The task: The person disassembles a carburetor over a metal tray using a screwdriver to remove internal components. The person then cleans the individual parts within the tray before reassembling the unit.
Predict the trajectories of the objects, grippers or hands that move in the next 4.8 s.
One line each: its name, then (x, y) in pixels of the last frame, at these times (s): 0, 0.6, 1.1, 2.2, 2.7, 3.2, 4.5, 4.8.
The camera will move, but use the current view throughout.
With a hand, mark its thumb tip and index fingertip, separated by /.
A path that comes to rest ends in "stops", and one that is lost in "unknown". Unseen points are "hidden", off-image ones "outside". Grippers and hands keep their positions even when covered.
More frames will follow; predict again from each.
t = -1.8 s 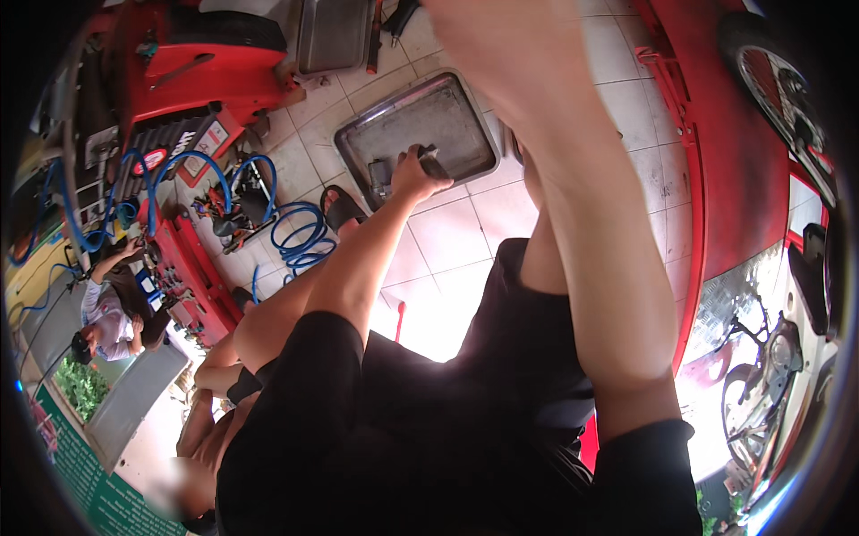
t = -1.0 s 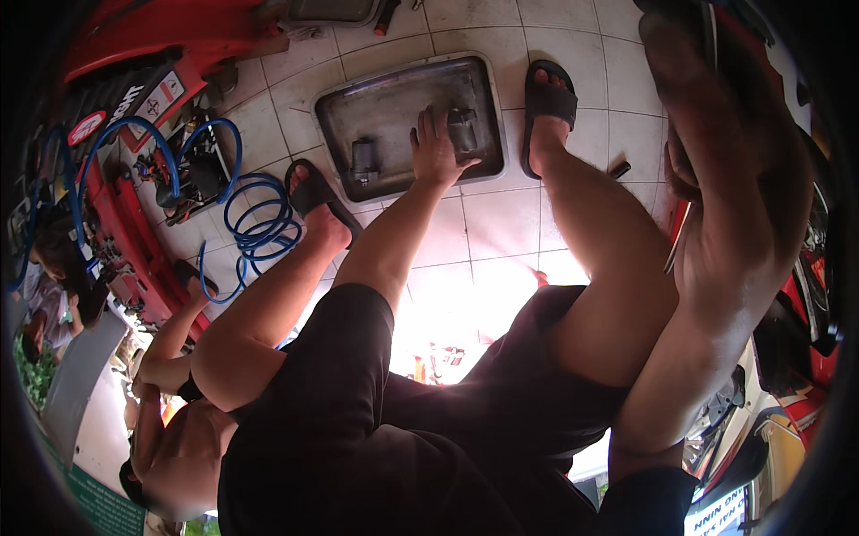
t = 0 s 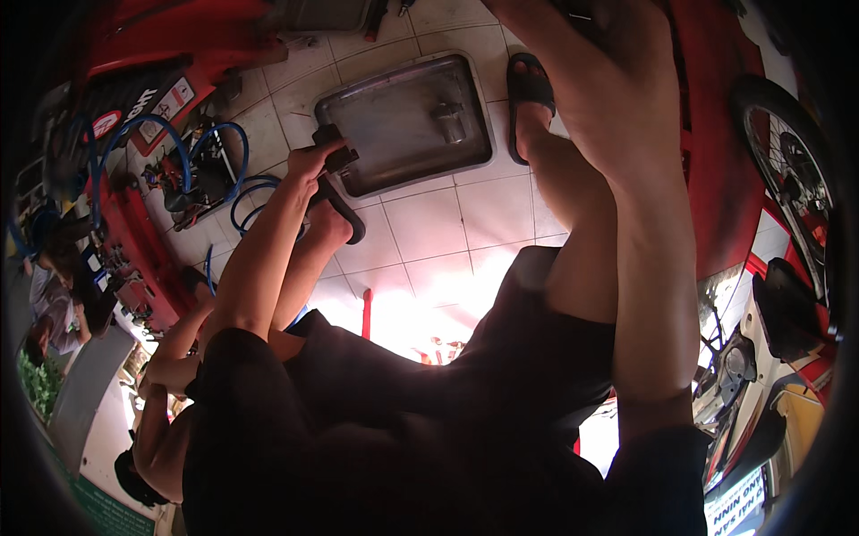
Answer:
blue-handled screwdriver: hidden (431, 37) (388, 133) (372, 166) (379, 173) (403, 158) (500, 159) (524, 117)
dark cylindrical metal part with shaft: (334, 147) (202, 267) (187, 238) (204, 236) (215, 243) (246, 224) (366, 153) (366, 153)
left hand: (341, 143)/(333, 148) (176, 252)/(192, 216) (181, 222)/(192, 208) (183, 231)/(195, 212) (184, 242)/(200, 219) (224, 210)/(239, 198) (454, 144)/(464, 125) (470, 140)/(473, 143)
right hand: outside (380, 58)/(406, 71) (377, 147)/(392, 134) (367, 175)/(374, 164) (362, 175)/(370, 166) (398, 159)/(403, 153) (497, 137)/(506, 136) (516, 104)/(528, 97)

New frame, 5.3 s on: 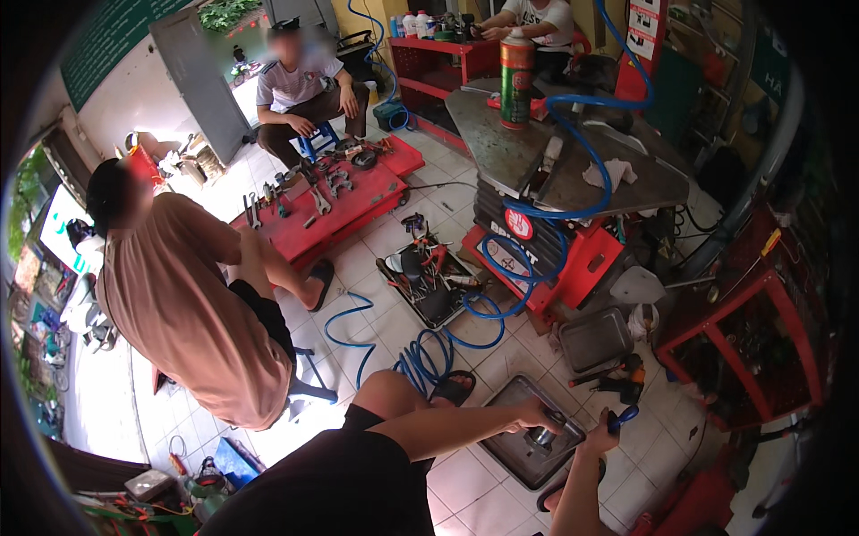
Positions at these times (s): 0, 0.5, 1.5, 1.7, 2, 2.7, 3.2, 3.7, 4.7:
blue-handled screwdriver: (608, 427) (603, 414) (594, 406) (597, 406) (579, 409) (590, 422) (589, 427) (570, 438) (575, 448)
olive-grey cylindrical metal part with flange: (544, 433) (549, 407) (543, 376) (541, 370) (536, 365) (540, 372) (552, 386) (549, 396) (552, 398)
left hand: (559, 433)/(560, 422) (563, 390)/(564, 392) (551, 349)/(551, 356) (545, 339)/(549, 349) (531, 332)/(551, 347) (519, 346)/(572, 363) (544, 373)/(575, 378) (543, 383)/(574, 380) (544, 385)/(575, 385)
right hand: (606, 412)/(609, 412) (592, 405)/(597, 401) (581, 401)/(587, 397) (579, 399)/(583, 395) (558, 407)/(564, 401) (560, 412)/(567, 403) (560, 420)/(574, 410) (557, 431)/(570, 418) (555, 430)/(569, 423)

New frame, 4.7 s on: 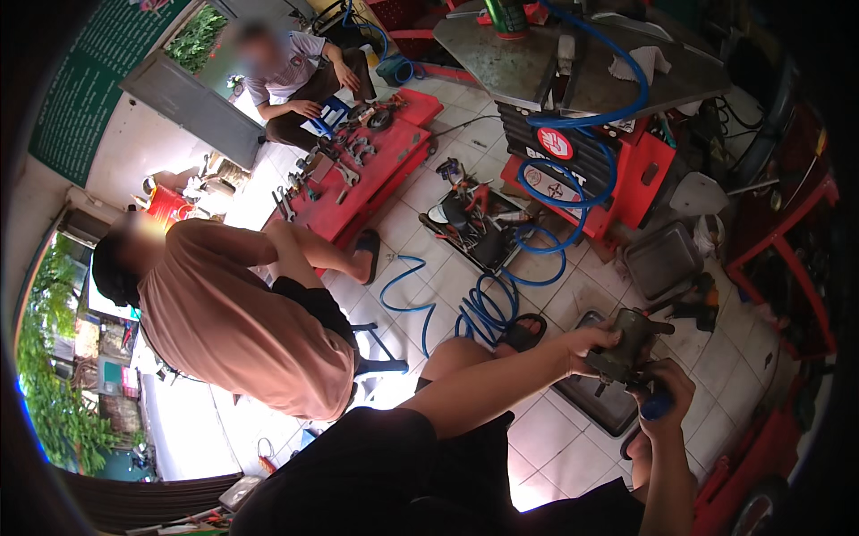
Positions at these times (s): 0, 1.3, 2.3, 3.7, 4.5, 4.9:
blue-handled screwdriver: (654, 405) (658, 407) (680, 356) (742, 360) (737, 371) (745, 364)
olive-grey cylindrical metal part with flange: (625, 346) (625, 345) (606, 311) (615, 321) (621, 328) (623, 333)
left hand: (615, 332)/(650, 326) (611, 332)/(649, 327) (575, 287)/(643, 293) (595, 292)/(635, 306) (608, 302)/(640, 312) (613, 306)/(641, 318)
right hand: (631, 384)/(646, 375) (630, 384)/(646, 372) (690, 333)/(677, 340) (748, 363)/(741, 342) (720, 356)/(722, 343) (707, 362)/(715, 349)

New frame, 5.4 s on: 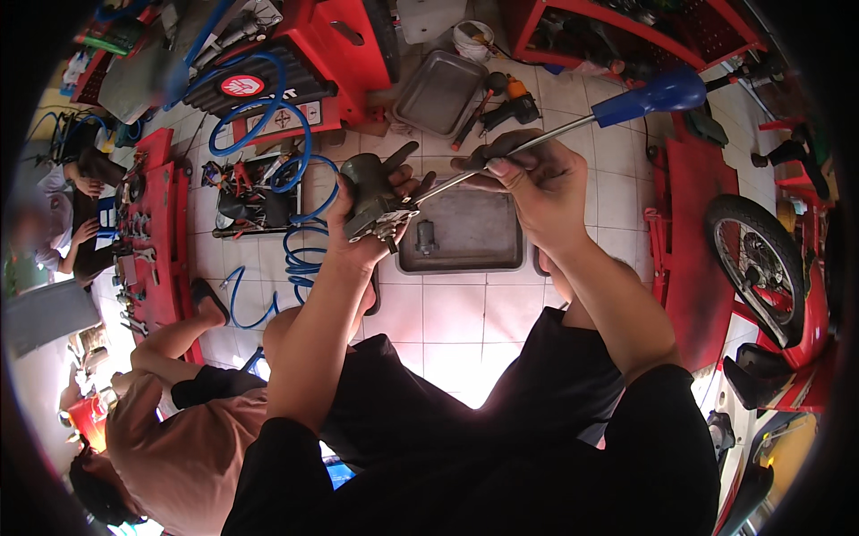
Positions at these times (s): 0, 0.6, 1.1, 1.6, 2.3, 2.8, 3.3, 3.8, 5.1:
blue-handled screwdriver: (570, 127) (547, 123) (337, 160) (61, 346) (105, 328) (292, 188) (479, 139) (489, 132) (554, 135)
olive-grey cylindrical metal part with flange: (372, 197) (393, 195) (419, 204) (426, 196) (419, 196) (408, 196) (406, 200) (408, 201) (415, 203)
left hand: (326, 177)/(385, 172) (398, 167)/(401, 173) (422, 187)/(419, 193) (435, 220)/(435, 195) (429, 223)/(429, 194) (415, 176)/(415, 186) (416, 183)/(407, 194) (417, 185)/(407, 195) (424, 191)/(407, 198)
right hand: (491, 163)/(489, 149) (505, 145)/(503, 132) (367, 198)/(359, 192) (89, 372)/(116, 380) (141, 360)/(157, 370) (341, 223)/(352, 215) (495, 171)/(497, 178) (500, 163)/(495, 175) (545, 135)/(539, 140)

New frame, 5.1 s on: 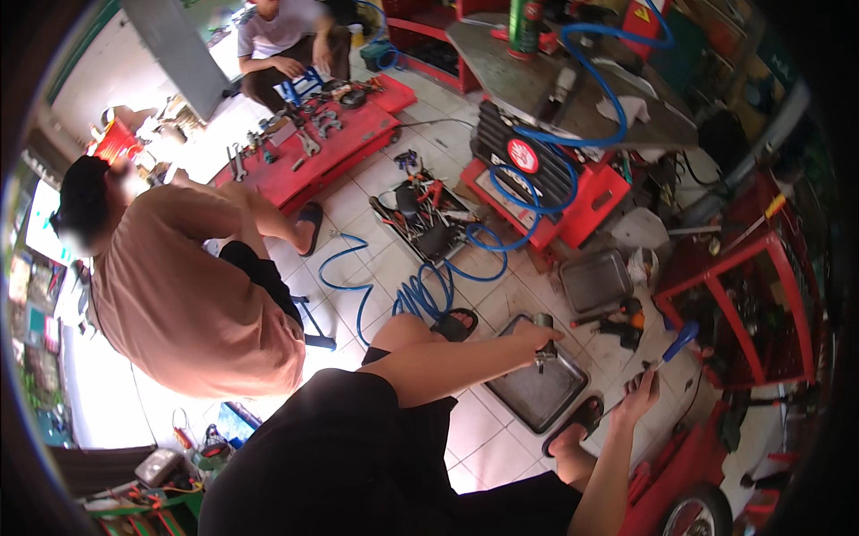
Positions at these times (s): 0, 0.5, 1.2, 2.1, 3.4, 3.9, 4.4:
blue-handled screwdriver: (655, 367) (616, 384) (589, 375) (622, 381) (660, 242) (620, 378) (607, 373)
olive-grey cylindrical metal part with flange: (544, 338) (532, 330) (558, 320) (554, 320) (554, 327) (554, 317) (549, 330)
left hand: (558, 337)/(540, 331) (552, 323)/(545, 325) (566, 298)/(579, 319) (571, 305)/(564, 311) (573, 320)/(566, 321) (572, 306)/(563, 310) (569, 323)/(553, 326)
right hand: (651, 364)/(645, 364) (619, 359)/(612, 367) (576, 366)/(584, 367) (633, 362)/(620, 365) (641, 219)/(643, 230) (634, 354)/(627, 368) (622, 350)/(612, 359)

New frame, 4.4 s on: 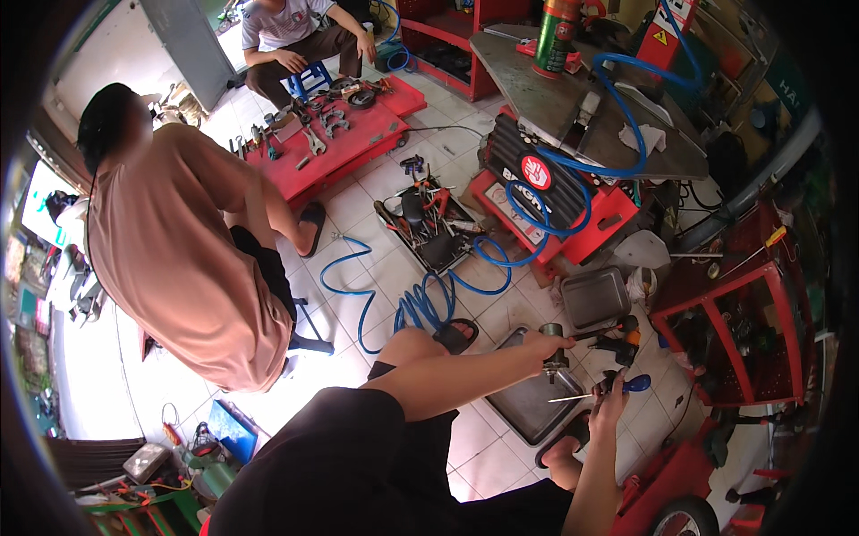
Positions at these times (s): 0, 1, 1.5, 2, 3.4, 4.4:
olive-grey cylindrical metal part with flange: (553, 347) (535, 344) (540, 348) (542, 346) (546, 344) (543, 309)
left hand: (573, 341)/(557, 343) (555, 338)/(548, 339) (559, 341)/(549, 341) (563, 334)/(553, 334) (565, 337)/(552, 336) (554, 294)/(553, 304)
right hand: (622, 369)/(611, 377) (595, 373)/(590, 379) (598, 375)/(594, 378) (596, 372)/(589, 378) (627, 391)/(618, 384) (530, 20)/(534, 20)

